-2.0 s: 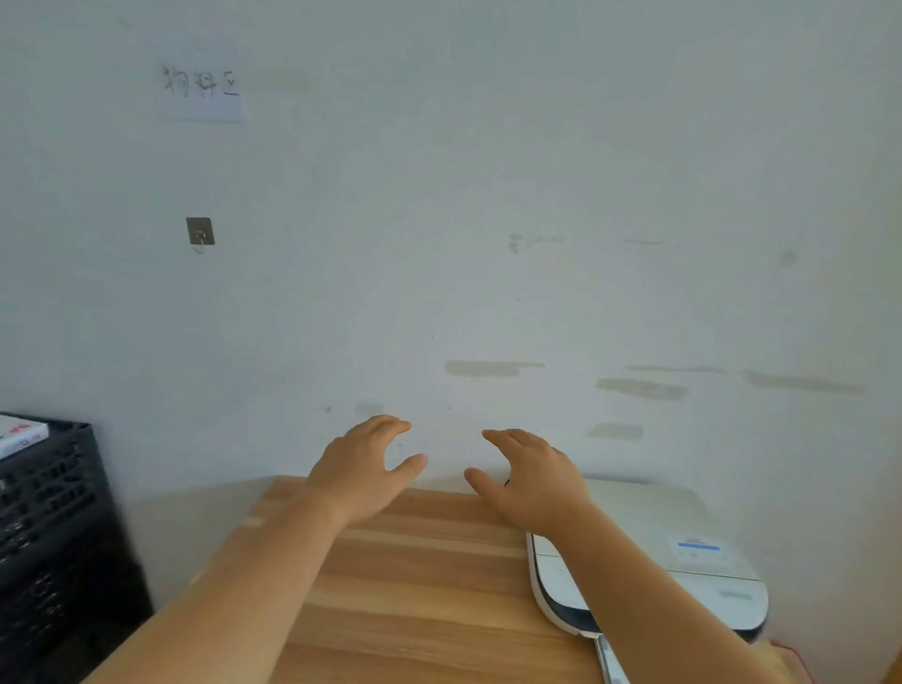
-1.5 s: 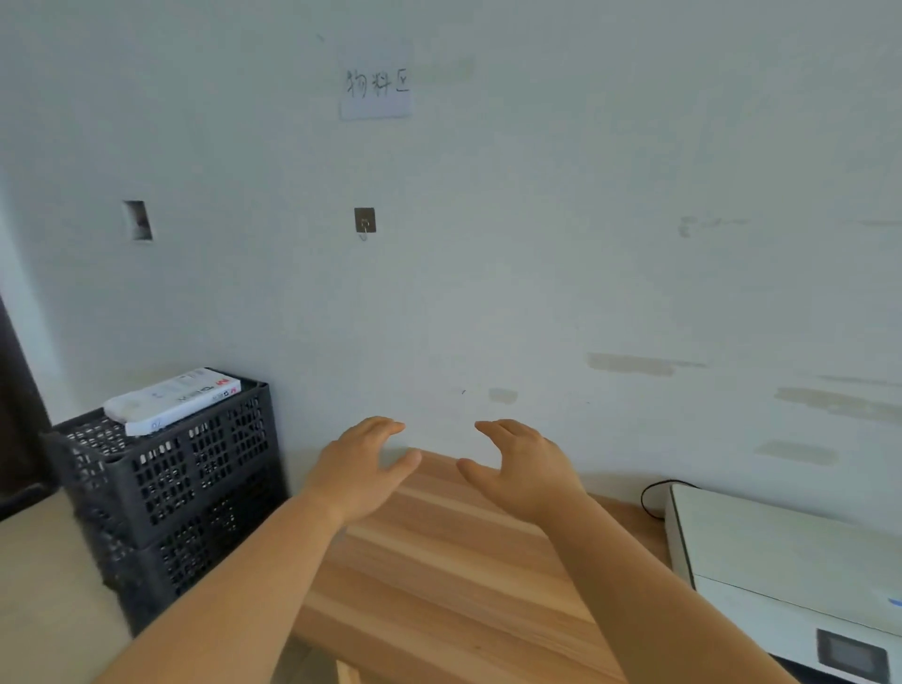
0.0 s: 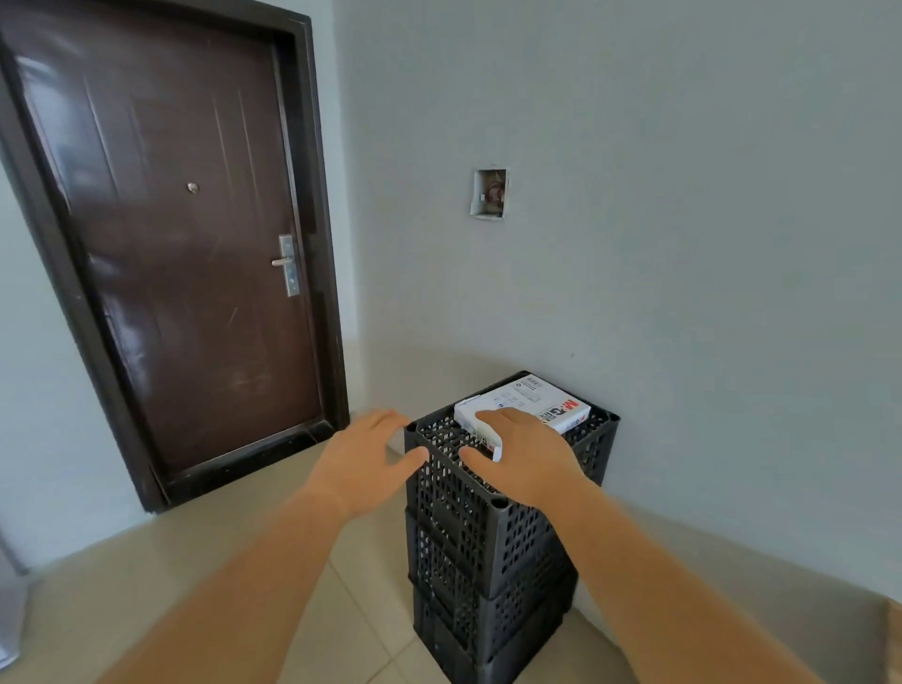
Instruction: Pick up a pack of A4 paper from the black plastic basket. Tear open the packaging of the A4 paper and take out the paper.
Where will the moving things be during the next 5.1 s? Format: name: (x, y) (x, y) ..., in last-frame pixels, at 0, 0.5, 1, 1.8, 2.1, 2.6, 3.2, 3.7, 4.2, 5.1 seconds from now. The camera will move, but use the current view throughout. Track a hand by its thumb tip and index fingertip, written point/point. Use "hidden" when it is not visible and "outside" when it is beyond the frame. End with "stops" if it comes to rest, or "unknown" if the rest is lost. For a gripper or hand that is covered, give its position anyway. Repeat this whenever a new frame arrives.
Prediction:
left hand: (424, 444)/(409, 415) (371, 373)/(366, 357) (444, 347)/(448, 339) (475, 387)/(489, 383) (476, 390)/(488, 386) (474, 397)/(485, 392) (478, 406)/(491, 400) (477, 421)/(495, 408) (477, 425)/(495, 412) (474, 434)/(497, 416)
right hand: (462, 445)/(478, 410) (404, 374)/(420, 353) (463, 356)/(481, 346) (483, 395)/(505, 394) (485, 410)/(502, 414) (492, 417)/(492, 424) (461, 444)/(460, 454) (485, 432)/(498, 431) (500, 459)/(524, 443) (501, 455)/(516, 440)

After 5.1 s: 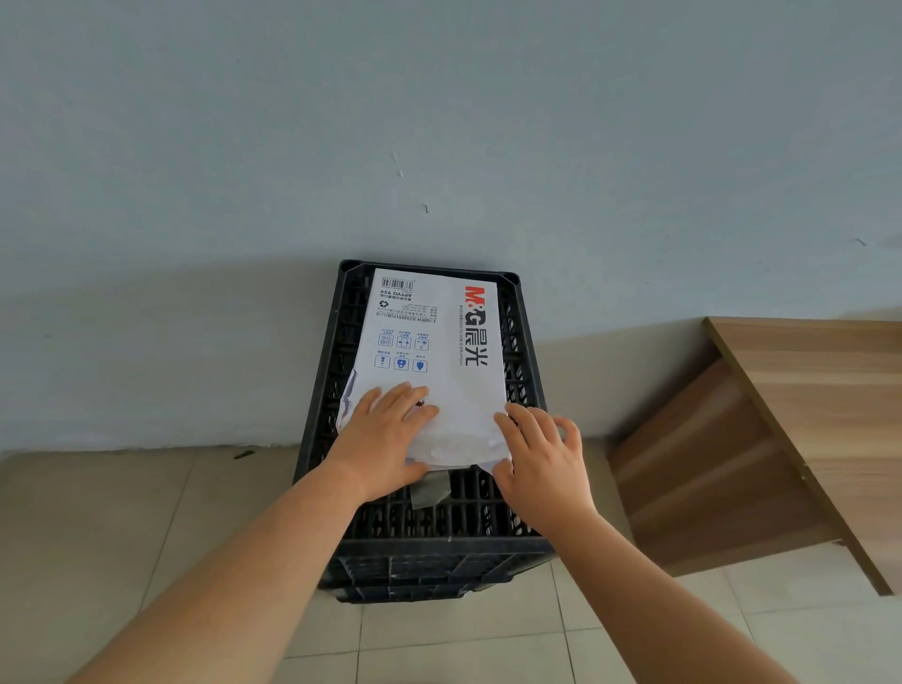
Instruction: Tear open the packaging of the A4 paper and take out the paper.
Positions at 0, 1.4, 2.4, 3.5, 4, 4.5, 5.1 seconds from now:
blank white A4 sheets: hidden (424, 438) (436, 432) (437, 431) (414, 435) (422, 483) (419, 513)
left hand: (431, 460)/(438, 400) (408, 413)/(402, 397) (417, 421)/(419, 422) (394, 430)/(410, 422) (372, 488)/(397, 465) (386, 530)/(401, 518) (332, 494)/(330, 470)
right hand: (504, 462)/(503, 421) (454, 394)/(469, 356) (456, 392)/(471, 352) (454, 393)/(470, 355) (449, 427)/(465, 376) (501, 460)/(515, 480) (492, 516)/(497, 515)

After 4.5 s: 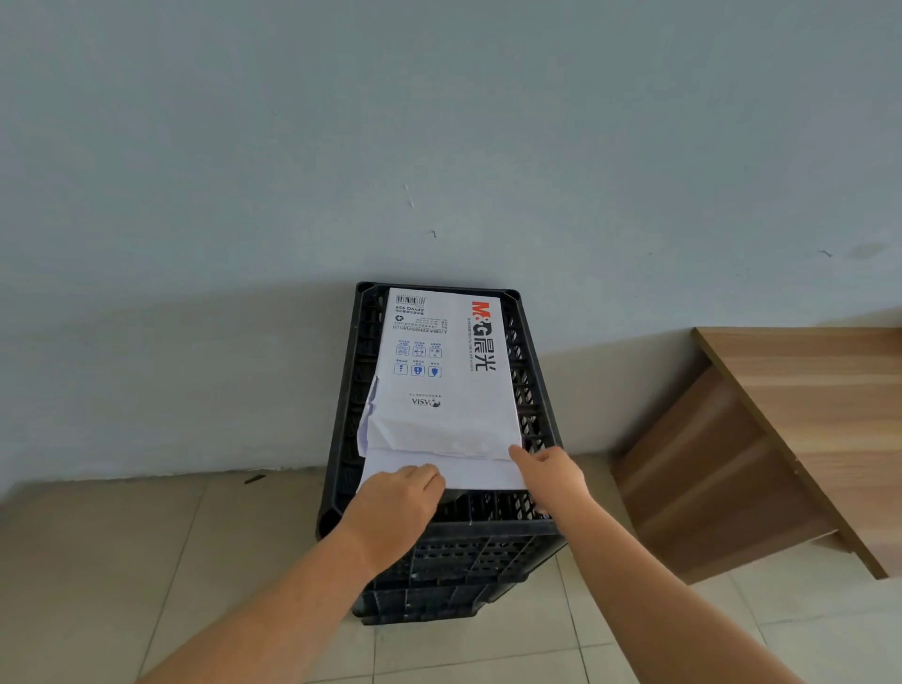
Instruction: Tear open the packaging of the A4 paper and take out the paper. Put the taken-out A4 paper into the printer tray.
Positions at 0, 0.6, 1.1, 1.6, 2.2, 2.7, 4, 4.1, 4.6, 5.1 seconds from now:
blank white A4 sheets: (444, 471) (444, 495) (446, 502) (453, 511) (447, 594) outside outside outside outside outside
left hand: (413, 516)/(427, 503) (367, 478)/(362, 459) (383, 498)/(389, 469) (381, 517)/(386, 481) (344, 615)/(351, 570) outside/(331, 667) outside outside outside outside
right hand: (514, 449)/(527, 468) (509, 499)/(513, 500) (511, 497)/(518, 467) (514, 518)/(511, 500) (541, 590)/(533, 560) outside/(593, 652) outside outside outside outside

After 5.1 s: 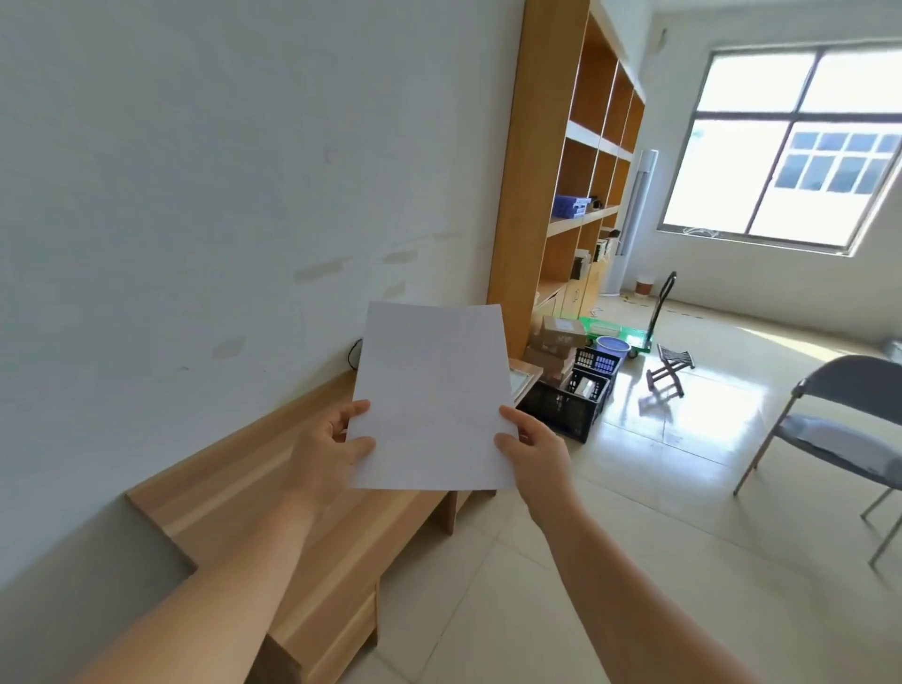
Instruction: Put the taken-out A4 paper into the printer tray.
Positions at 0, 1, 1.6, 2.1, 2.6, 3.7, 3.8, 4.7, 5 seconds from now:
blank white A4 sheets: (433, 395) (576, 334) (580, 309) (553, 309) (529, 326) (525, 370) (525, 372) (505, 374) (502, 374)
left hand: (373, 442)/(370, 406) (547, 354)/(540, 336) (557, 325)/(554, 311) (545, 324)/(536, 314) (530, 338)/(518, 332) (536, 381)/(521, 383) (536, 384)/(522, 386) (512, 385)/(499, 387) (509, 386)/(496, 386)
right hand: (503, 435)/(502, 407) (615, 355)/(613, 342) (612, 326)/(610, 317) (578, 312)/(571, 308) (546, 322)/(537, 320) (544, 368)/(535, 369) (545, 369)/(536, 370) (524, 371)/(515, 369) (522, 372)/(513, 370)

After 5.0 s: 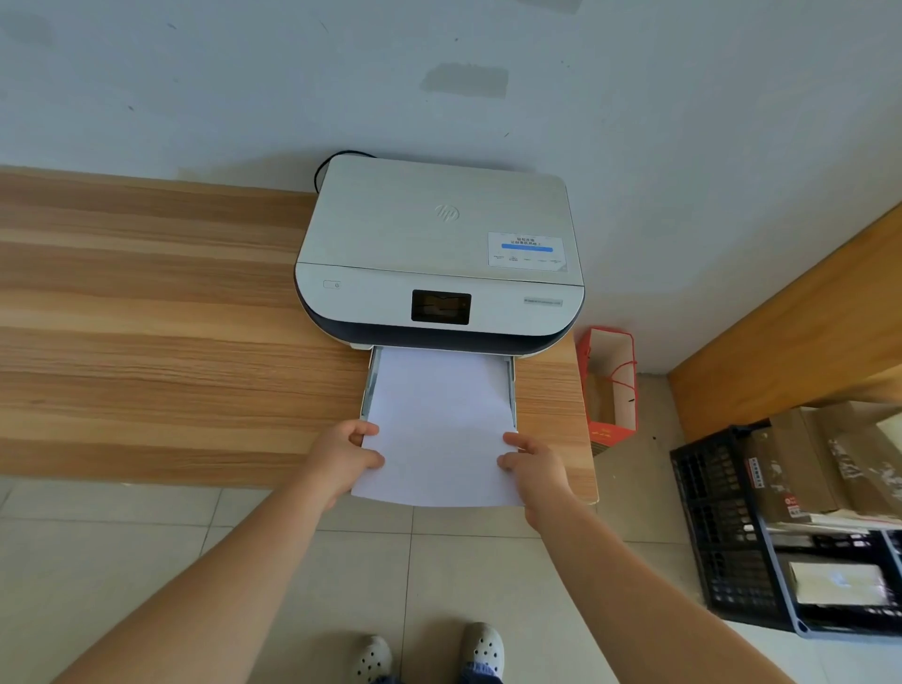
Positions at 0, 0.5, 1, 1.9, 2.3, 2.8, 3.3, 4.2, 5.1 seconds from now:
blank white A4 sheets: (440, 424) (439, 407) (440, 401) (438, 404) (439, 406) stops
left hand: (382, 461)/(378, 431) (387, 422)/(379, 394) (388, 412)/(383, 383) (411, 452)/(427, 404) (407, 463)/(425, 408) (409, 465)/(430, 417) (403, 467)/(421, 422) (399, 465)/(417, 415) (396, 463)/(418, 405)
right hand: (504, 464)/(502, 439) (502, 425)/(499, 401) (500, 410)/(500, 386) (465, 462)/(451, 397) (465, 471)/(456, 399) (468, 472)/(460, 408) (469, 476)/(461, 419) (459, 474)/(457, 405) (444, 437)/(454, 382)

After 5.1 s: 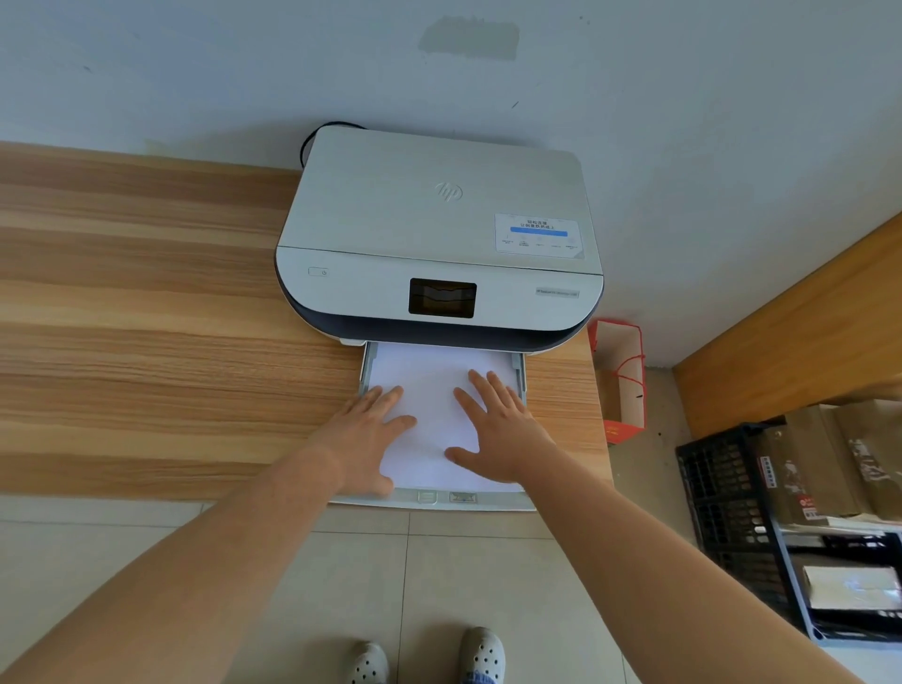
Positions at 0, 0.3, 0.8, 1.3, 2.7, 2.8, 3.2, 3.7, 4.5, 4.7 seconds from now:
left hand: (392, 475)/(417, 409) (391, 476)/(419, 412) (391, 437)/(392, 375) (367, 381)/(356, 401) (377, 386)/(364, 395) (378, 386)/(364, 395) (375, 385)/(361, 395) (375, 386)/(362, 395) (391, 393)/(373, 393) (432, 471)/(412, 425)
right hand: (446, 445)/(458, 382) (450, 443)/(462, 384) (514, 391)/(527, 375) (527, 392)/(528, 408) (514, 394)/(521, 406) (514, 394)/(521, 405) (517, 395)/(523, 406) (515, 394)/(519, 405) (500, 403)/(521, 397) (463, 461)/(490, 433)

